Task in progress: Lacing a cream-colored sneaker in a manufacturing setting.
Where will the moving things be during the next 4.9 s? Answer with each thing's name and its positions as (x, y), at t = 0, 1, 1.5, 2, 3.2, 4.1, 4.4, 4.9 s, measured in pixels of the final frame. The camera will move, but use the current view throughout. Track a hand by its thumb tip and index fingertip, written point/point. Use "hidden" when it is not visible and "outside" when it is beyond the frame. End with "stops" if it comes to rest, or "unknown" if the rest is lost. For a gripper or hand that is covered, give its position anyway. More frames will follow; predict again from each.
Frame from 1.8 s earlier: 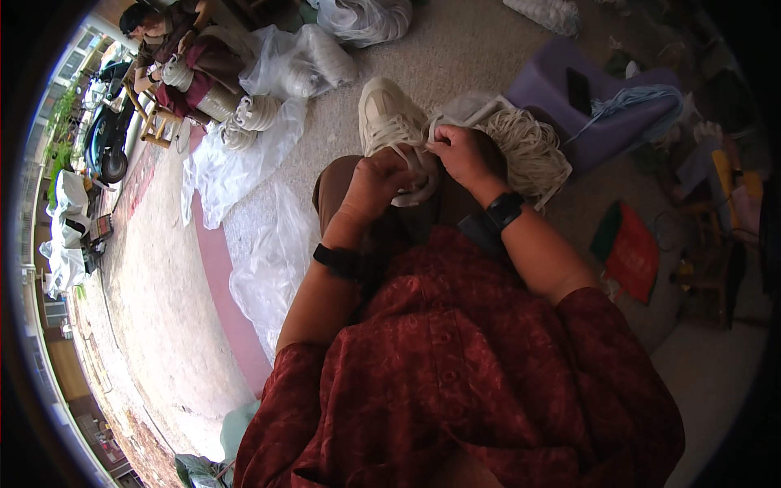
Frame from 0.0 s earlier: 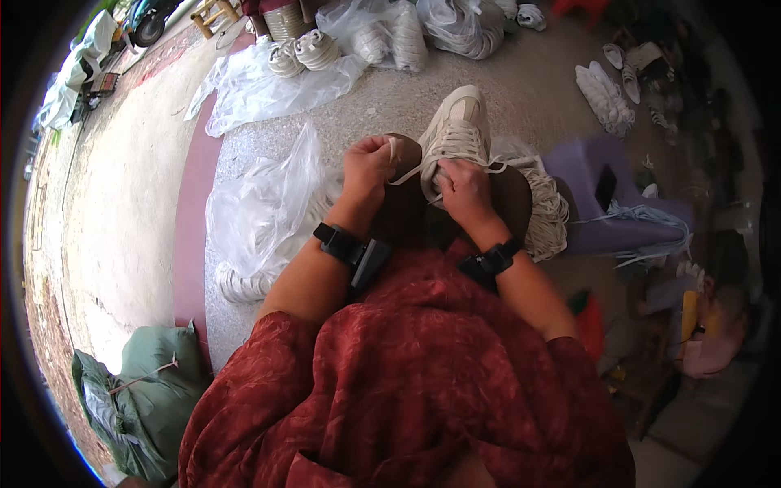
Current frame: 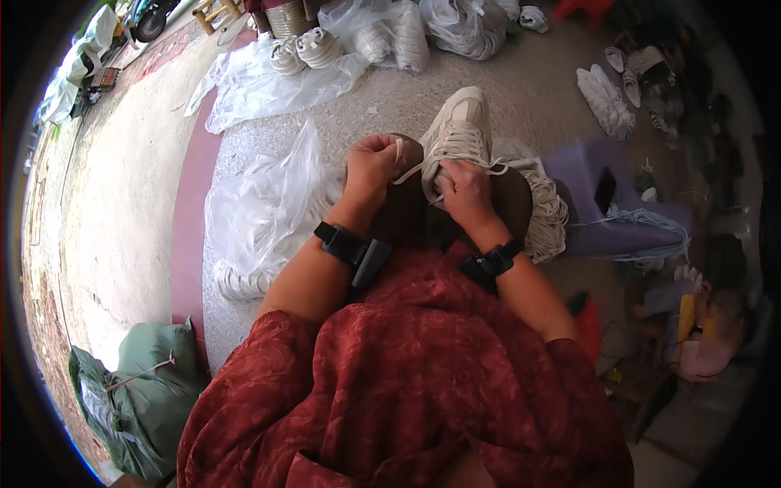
laced cream sneaker uppers: (459, 138) (451, 135) (459, 133) (459, 142) (488, 136) (592, 310) (567, 378) (536, 369)
cream sneaker upper with empty eyelets: hidden hidden hidden hidden (437, 148) (461, 151) (457, 152) (453, 146)
flat cream shoelace: (414, 171) (437, 153) (448, 145) (452, 158) hidden hidden hidden hidden
left hand: (402, 144)/(402, 147) (421, 153)/(422, 150) (427, 156)/(428, 151) (410, 159)/(412, 147) (397, 159)/(408, 151) (435, 179)/(447, 168) (429, 178)/(445, 164) (427, 175)/(439, 159)
right hand: (442, 176)/(442, 166) (447, 167)/(443, 158) (443, 165)/(442, 164) (459, 212)/(459, 209) (506, 182)/(511, 160) (568, 333)/(584, 326) (552, 383)/(568, 381) (520, 379)/(533, 375)

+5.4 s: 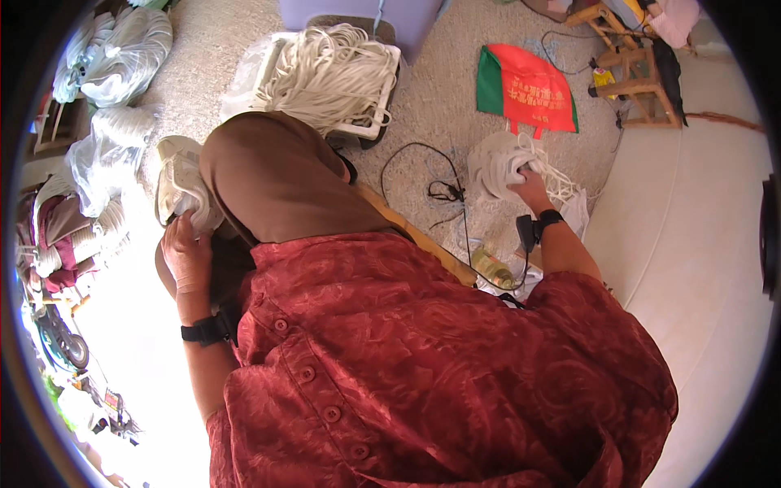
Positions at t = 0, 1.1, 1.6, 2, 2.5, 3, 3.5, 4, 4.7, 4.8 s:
laced cream sneaker uppers: (515, 162) (503, 175) stops
cream sneaker upper with empty eyelets: (185, 183) (174, 201) (175, 194) (172, 202) (158, 213) stops
flat cream shoelace: hidden hidden (353, 71) (302, 58) (259, 201) (307, 165) (306, 128) (277, 152) (237, 136) (235, 137)
left hand: (202, 233)/(192, 211) (208, 239)/(204, 243) (193, 232)/(188, 241) (193, 231)/(190, 236) (123, 277)/(144, 252) (191, 262)/(185, 216) (201, 276)/(206, 272) (183, 215)/(183, 211) (192, 193)/(187, 185) (191, 195)/(182, 185)
right hand: (512, 188)/(518, 173) (218, 171)/(224, 167) (318, 81)/(322, 83) (228, 79)/(228, 90) (225, 252)/(241, 253) (239, 230)/(250, 225) (342, 61)/(349, 74) (187, 191)/(178, 177) (186, 194)/(185, 193) (184, 194)/(185, 194)

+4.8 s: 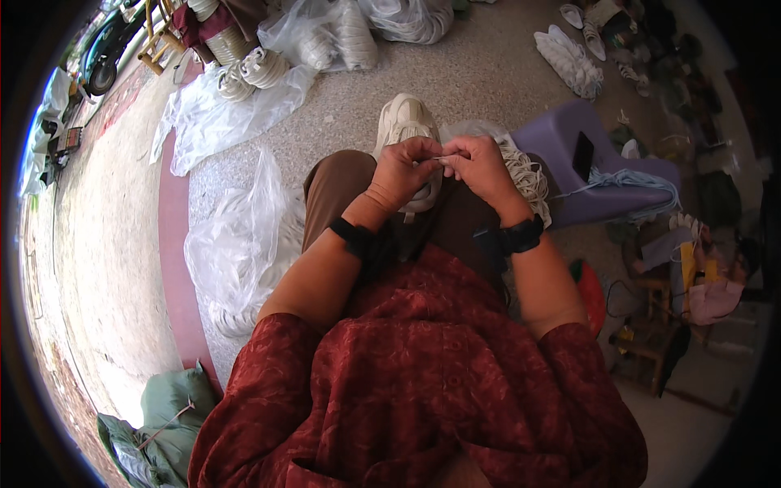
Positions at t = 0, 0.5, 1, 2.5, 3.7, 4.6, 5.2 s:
cream sneaker upper with empty eyelets: (406, 128) (406, 128) (406, 128) (406, 128) (426, 150) (410, 145) (411, 145)
flat cream shoelace: (439, 159) (445, 158) (378, 176) (186, 209) (561, 257) stops
left hand: (436, 165)/(439, 152) (438, 165)/(441, 155) (214, 145)/(211, 157) (99, 54)/(89, 132) (434, 175)/(439, 172) (423, 164)/(428, 158) (426, 164)/(431, 157)
right hand: (444, 161)/(442, 161) (451, 159)/(449, 163) (527, 210)/(533, 218) (424, 310)/(424, 305) (602, 259)/(603, 263) (505, 193)/(502, 190) (497, 195)/(494, 192)

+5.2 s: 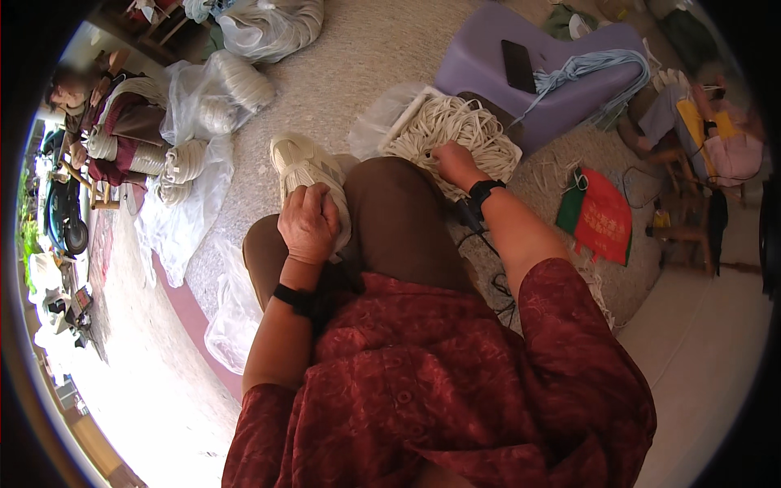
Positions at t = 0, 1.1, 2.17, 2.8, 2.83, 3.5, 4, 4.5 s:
flat cream shoelace: (432, 156) (419, 252) (335, 235) (372, 223) (371, 221) (375, 205) (374, 200) (381, 226)
left hand: (325, 198)/(325, 188) (307, 353)/(319, 346) (315, 232)/(323, 230) (321, 213)/(322, 208) (314, 209)/(313, 202) (341, 219)/(325, 189) (339, 221)/(328, 194) (313, 210)/(292, 192)

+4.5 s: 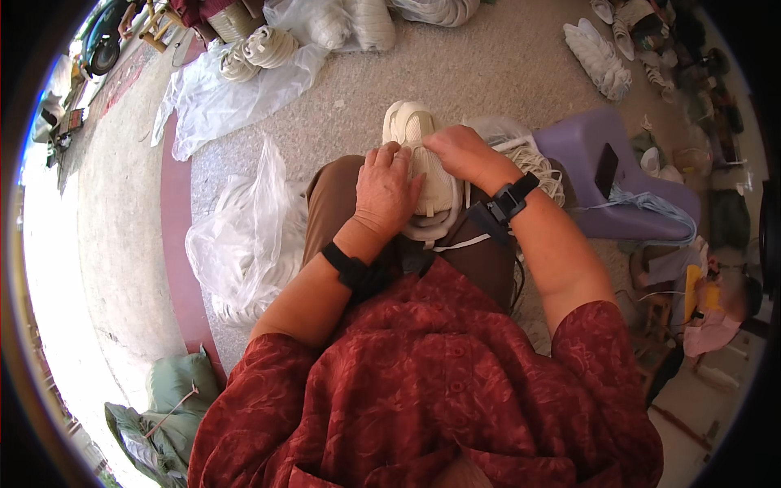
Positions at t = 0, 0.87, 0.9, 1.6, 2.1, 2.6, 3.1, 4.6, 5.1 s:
flat cream shoelace: (464, 232) (472, 214) (469, 215) (463, 213) (458, 213) (459, 215) (457, 215) (432, 153) (432, 153)
left hand: (421, 182)/(412, 154) (409, 171)/(418, 156) (411, 171)/(420, 156) (419, 166)/(416, 151) (416, 167)/(414, 151) stops
right hand: (437, 150)/(432, 150) (446, 163)/(447, 164) (448, 167)/(449, 169) (447, 156)/(451, 165) (447, 160)/(444, 164) (442, 163)/(445, 166) (443, 158)/(441, 160) (433, 149)/(436, 149) (438, 152)/(439, 152)

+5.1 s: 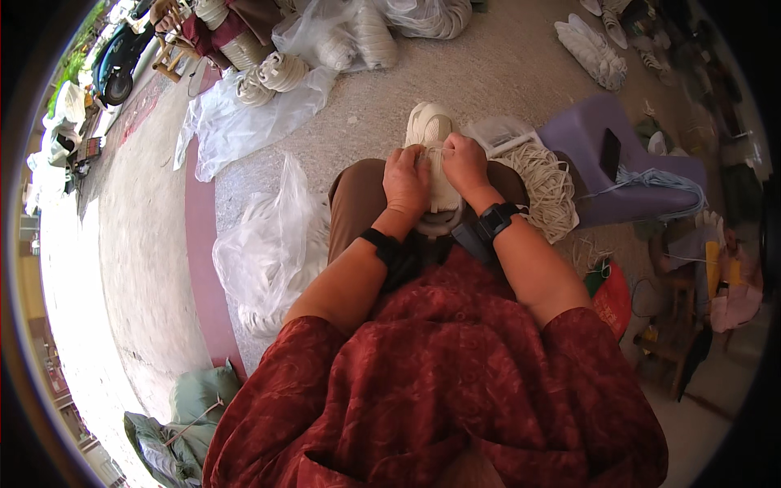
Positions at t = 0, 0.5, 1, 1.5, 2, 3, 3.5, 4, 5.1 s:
flat cream shoelace: (439, 150) (437, 151) (442, 151) (436, 147) (330, 188) (462, 156) (462, 162) (428, 141) (433, 146)
left hand: (422, 161)/(420, 151) (420, 158)/(425, 152) (423, 152)/(420, 149) (424, 152)/(418, 148) (179, 266)/(178, 265) (265, 197)/(266, 198) (171, 288)/(173, 287) (227, 297)/(230, 304) (443, 161)/(441, 158)
right hand: (445, 148)/(445, 148) (443, 152)/(439, 147) (441, 154)/(438, 148) (449, 159)/(451, 145) (450, 166)/(458, 147) (629, 223)/(628, 227) (669, 282)/(669, 289) (626, 257)/(626, 263) (453, 139)/(459, 145)

